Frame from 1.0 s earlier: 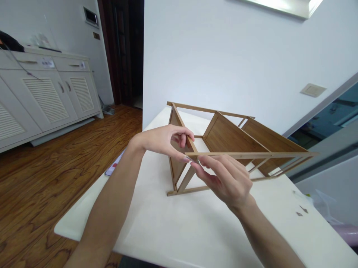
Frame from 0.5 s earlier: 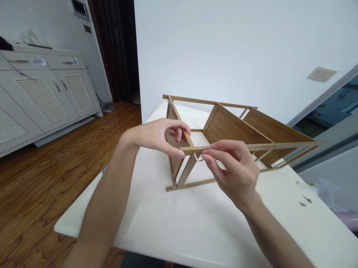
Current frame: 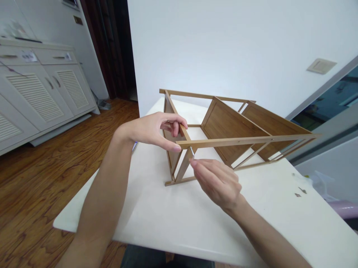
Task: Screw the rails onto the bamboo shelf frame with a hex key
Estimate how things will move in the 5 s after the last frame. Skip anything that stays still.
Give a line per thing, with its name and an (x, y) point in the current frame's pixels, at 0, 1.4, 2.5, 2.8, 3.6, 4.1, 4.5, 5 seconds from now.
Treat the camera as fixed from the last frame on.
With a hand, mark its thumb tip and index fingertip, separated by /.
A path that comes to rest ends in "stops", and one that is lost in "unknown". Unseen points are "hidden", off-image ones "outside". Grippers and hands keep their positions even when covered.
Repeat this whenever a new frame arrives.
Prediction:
bamboo shelf frame: (229, 134) (229, 129) (230, 132) (231, 131) (232, 132) (231, 132) (230, 131) (229, 125)
silver hex key: (193, 154) (194, 151) (184, 157) (175, 150) (194, 153) (186, 157) (174, 155) (192, 148)
right hand: (197, 168)/(190, 161) (204, 139)/(199, 138) (172, 165)/(183, 170) (173, 151)/(176, 155) (198, 159)/(198, 162) (176, 165)/(184, 171) (170, 156)/(179, 159) (201, 133)/(195, 130)

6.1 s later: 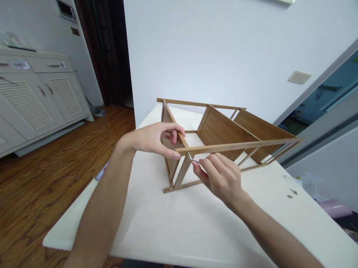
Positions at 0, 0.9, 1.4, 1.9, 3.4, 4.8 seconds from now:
bamboo shelf frame: (224, 138) (224, 138) (220, 127) (210, 120) (212, 118) (256, 138)
small metal screw: (189, 152) (188, 152) (189, 153) (190, 161) (189, 159) hidden
left hand: (180, 159)/(184, 138) (180, 160)/(185, 138) (178, 160)/(185, 137) (175, 164)/(185, 138) (180, 155)/(191, 140) (204, 156)/(200, 141)
right hand: (194, 161)/(202, 173) (190, 161)/(193, 177) (191, 157)/(194, 175) (192, 158)/(194, 177) (191, 163)/(186, 166) (263, 218)/(250, 230)

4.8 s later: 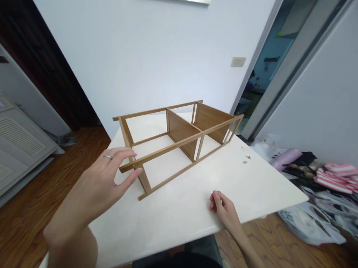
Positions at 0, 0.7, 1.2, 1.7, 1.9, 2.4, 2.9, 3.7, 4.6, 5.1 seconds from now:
bamboo shelf frame: (180, 138) (188, 140) (185, 141) (186, 138) (187, 137) (185, 136) (188, 133) (189, 131) (190, 132) (184, 133)
silver hex key: hidden (220, 208) (217, 167) hidden hidden hidden hidden hidden hidden hidden
left hand: (139, 169)/(136, 157) (191, 146)/(186, 140) (206, 138)/(198, 131) unknown
right hand: (213, 190)/(210, 202) (212, 197)/(211, 208) (212, 159)/(210, 159) (209, 153)/(205, 153) unknown

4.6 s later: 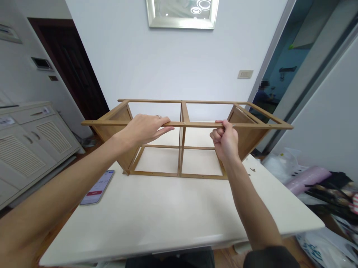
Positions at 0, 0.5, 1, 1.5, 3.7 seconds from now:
left hand: (171, 127)/(164, 126) (162, 128)/(162, 119) (167, 179)/(166, 172) (170, 179)/(170, 173) (182, 174)/(179, 168)
right hand: (223, 114)/(217, 123) (218, 123)/(209, 131) (219, 173)/(222, 171) (227, 169)/(232, 167) (225, 172)/(228, 169)

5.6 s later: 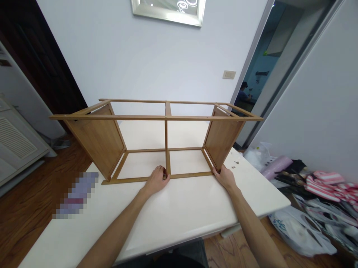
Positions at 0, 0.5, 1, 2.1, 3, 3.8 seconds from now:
bamboo shelf frame: (167, 140) (166, 140) (167, 140) (168, 140) (164, 140) (163, 131)
right hand: (213, 169)/(216, 167) (213, 170)/(216, 167) (214, 169)/(217, 167) (216, 171)/(220, 171) (226, 164)/(230, 170) (219, 144)/(223, 143)

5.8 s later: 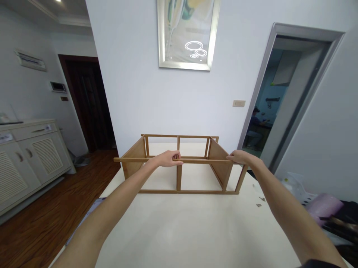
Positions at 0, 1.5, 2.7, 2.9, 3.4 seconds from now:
bamboo shelf frame: (179, 162) (178, 165) (178, 182) stops
right hand: (226, 158)/(228, 156) (222, 181)/(226, 181) (253, 204)/(258, 202) (265, 205)/(270, 204) (260, 201)/(264, 199)

